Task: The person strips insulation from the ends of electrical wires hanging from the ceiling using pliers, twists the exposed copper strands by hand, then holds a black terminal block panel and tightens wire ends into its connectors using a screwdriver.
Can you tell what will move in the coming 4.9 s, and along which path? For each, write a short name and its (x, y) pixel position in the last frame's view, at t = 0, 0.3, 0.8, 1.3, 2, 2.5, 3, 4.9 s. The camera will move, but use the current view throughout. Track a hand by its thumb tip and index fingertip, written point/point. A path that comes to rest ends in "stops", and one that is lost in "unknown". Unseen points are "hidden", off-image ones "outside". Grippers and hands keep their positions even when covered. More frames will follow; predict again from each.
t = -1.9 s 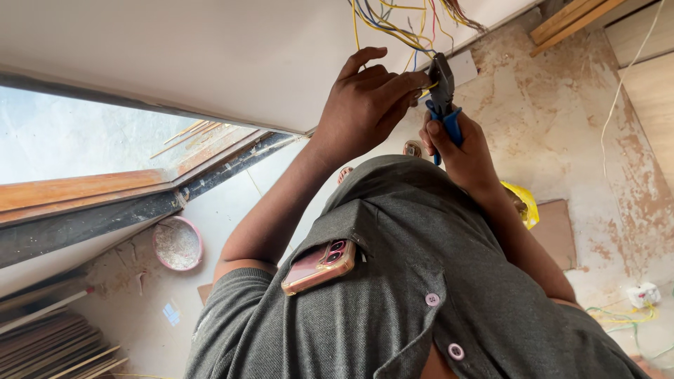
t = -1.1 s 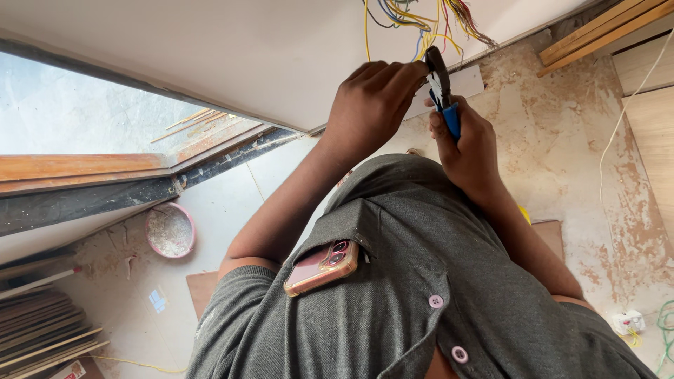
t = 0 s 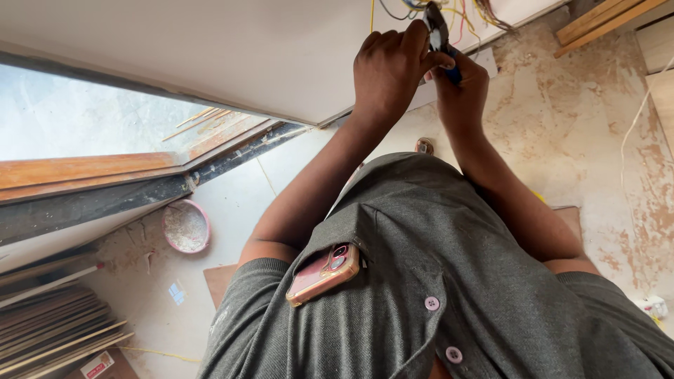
blue-handled pliers: (441, 44) (507, 16) (442, 42) (501, 104) (558, 117) (494, 133) (495, 115) (496, 102)
bunch of yellow and blue wires: (398, 11) (403, 21) (403, 31) (458, 38) (451, 4) (417, 20) (411, 19) hidden
left hand: (455, 54)/(416, 46) (436, 80)/(436, 68) (405, 90)/(414, 73) (474, 107)/(484, 104) (516, 87)/(514, 80) (490, 87)/(492, 80) (472, 92)/(481, 83) unknown
right hand: (428, 54)/(422, 59) outside (418, 41)/(420, 44) (472, 107)/(472, 111) (535, 108)/(537, 105) (483, 141)/(475, 136) (481, 131)/(481, 131) (487, 106)/(466, 113)

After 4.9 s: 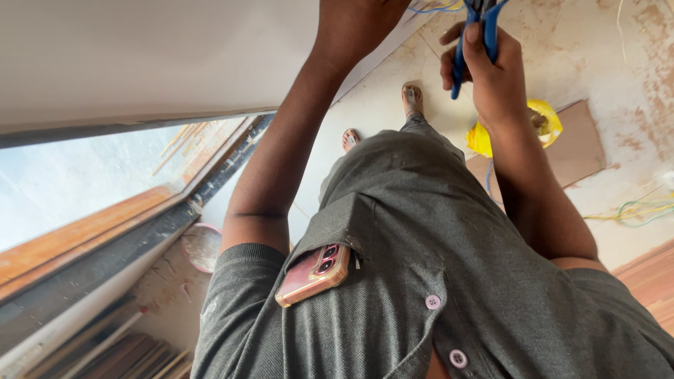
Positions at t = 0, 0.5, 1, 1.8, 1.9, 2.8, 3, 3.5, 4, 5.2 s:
blue-handled pliers: (479, 21) (471, 32) (405, 54) (409, 57) (407, 62) (418, 77) (428, 88) (409, 95) (414, 84) (426, 90)
bunch of yellow and blue wires: hidden hidden (423, 21) (366, 37) (361, 39) (380, 47) (383, 52) (385, 48) (381, 44) (379, 43)
right hand: (472, 28)/(450, 43) (461, 51)/(453, 41) (403, 89)/(393, 83) (398, 85)/(397, 85) (396, 88)/(393, 85) (417, 98)/(396, 98) (422, 109)/(403, 104) (405, 122)/(396, 120) (407, 108)/(401, 109) (421, 113)/(410, 107)

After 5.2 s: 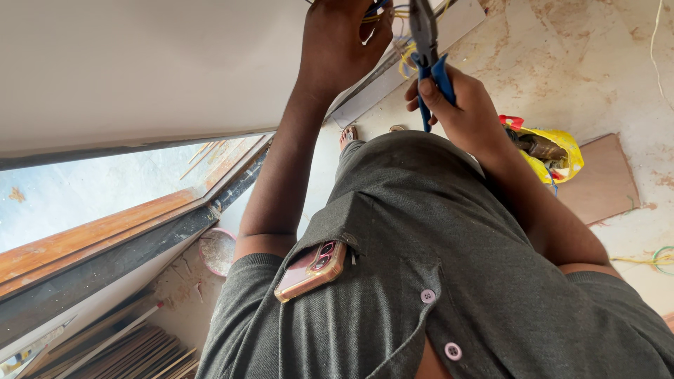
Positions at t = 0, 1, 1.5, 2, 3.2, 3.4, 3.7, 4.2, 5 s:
blue-handled pliers: (428, 61) (422, 51) (427, 61) (416, 62) (414, 53) (408, 59) (412, 50) (423, 46) outside
bunch of yellow and blue wires: (379, 11) (391, 14) (377, 13) (371, 12) outside (361, 1) (375, 5) (368, 2) (363, 10)
left hand: (389, 14)/(385, 6) (397, 19)/(396, 5) (386, 14)/(382, 7) (383, 10)/(379, 7) (387, 0)/outside outside (391, 7)/(380, 2) (386, 6)/outside (375, 28)/(387, 10)
right hand: (421, 83)/(413, 81) (410, 73)/(410, 74) (419, 82)/(411, 76) (408, 81)/(406, 85) (404, 67)/(398, 76) (404, 81)/(398, 78) (402, 74)/(398, 66) (408, 65)/(407, 66) (436, 10)/(436, 10)

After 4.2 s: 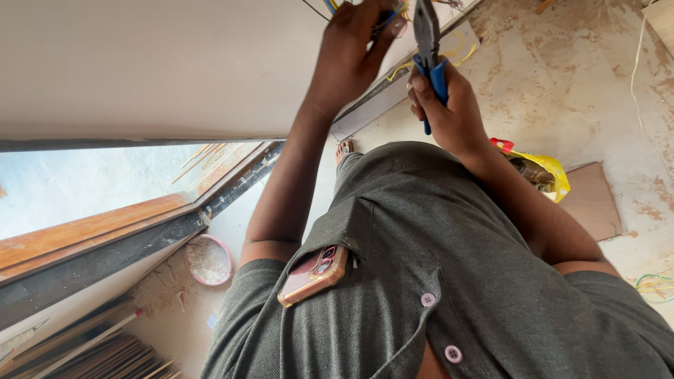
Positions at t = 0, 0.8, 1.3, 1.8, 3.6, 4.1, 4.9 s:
blue-handled pliers: (430, 63) (484, 21) (502, 23) (483, 25) hidden outside (439, 35)
bunch of yellow and blue wires: (383, 19) (380, 25) (355, 13) (335, 12) outside outside outside
left hand: (400, 24)/(395, 13) (392, 42)/(403, 26) (437, 66)/(431, 43) (424, 42)/(425, 29) (434, 5)/outside (338, 42)/(320, 1) (314, 25)/(321, 1)
right hand: (416, 79)/(413, 80) (445, 31)/(445, 31) (465, 31)/(464, 36) (453, 35)/(451, 31) unknown

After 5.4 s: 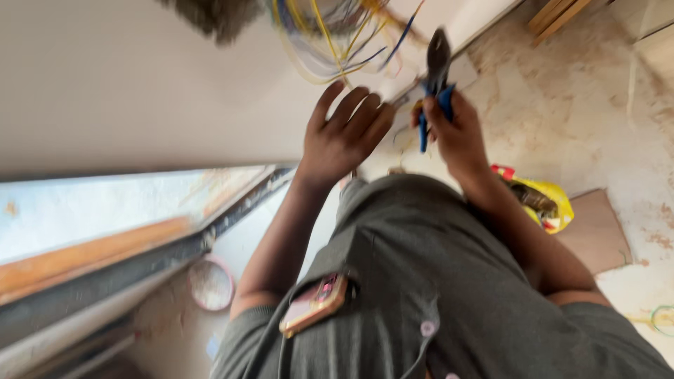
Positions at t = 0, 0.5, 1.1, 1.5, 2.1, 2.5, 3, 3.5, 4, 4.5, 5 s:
blue-handled pliers: (436, 86) (427, 102) (433, 86) (418, 57) (428, 33) (436, 44) (458, 35) (485, 87) (477, 112) (458, 106) (458, 83)
bunch of yellow and blue wires: (332, 44) (339, 65) (340, 59) (345, 36) (364, 42) (366, 41) (364, 41) (352, 54) (343, 65) (340, 60) (341, 51)
left hand: (380, 114)/(392, 102) (403, 106)/(403, 94) (414, 98)/(404, 92) (419, 71)/(387, 78) (413, 75)/(394, 83) (387, 86)/(384, 78) (375, 87)/(382, 67) (418, 101)/(413, 83) (436, 118)/(438, 98) (435, 111)/(433, 91) (439, 101)/(429, 88)
right hand: (428, 98)/(421, 86) (419, 121)/(426, 86) (420, 87)/(423, 63) (420, 64)/(411, 39) (429, 16)/(407, 34) (412, 53)/(414, 46) (436, 34)/(430, 32) (444, 94)/(443, 94) (456, 124)/(464, 89) (439, 119)/(440, 111) (442, 80)/(444, 48)

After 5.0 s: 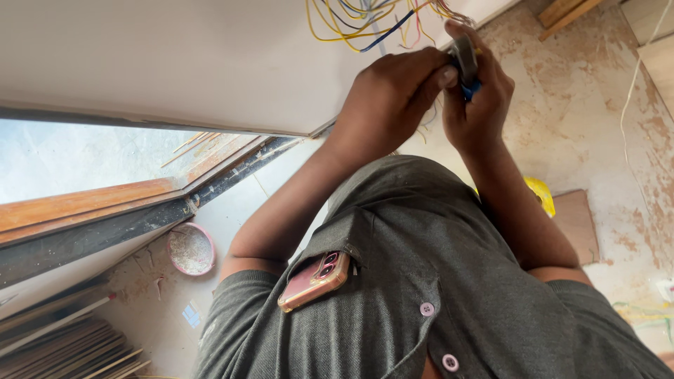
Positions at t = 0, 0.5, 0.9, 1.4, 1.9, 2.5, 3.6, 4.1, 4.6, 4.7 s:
blue-handled pliers: (467, 72) (434, 22) outside (446, 20) (443, 20) (479, 15) (505, 72) (457, 72) (435, 43) (425, 36)
bunch of yellow and blue wires: (353, 23) outside outside (358, 9) (351, 2) (344, 8) outside (352, 5) stops
left hand: (445, 88)/(438, 74) (439, 42)/(403, 52) (448, 56)/(436, 56) (429, 80)/(414, 74) (423, 72)/(411, 68) (423, 87)/(412, 79) (439, 75)/(443, 59) (434, 77)/(442, 59) (424, 59)/(418, 46) (426, 62)/(413, 45)
right hand: (450, 67)/(458, 34) (432, 35)/outside outside outside/(446, 2) outside outside (477, 80)/(469, 74) (439, 83)/(449, 83) (423, 43)/(434, 30) (419, 43)/(424, 30)

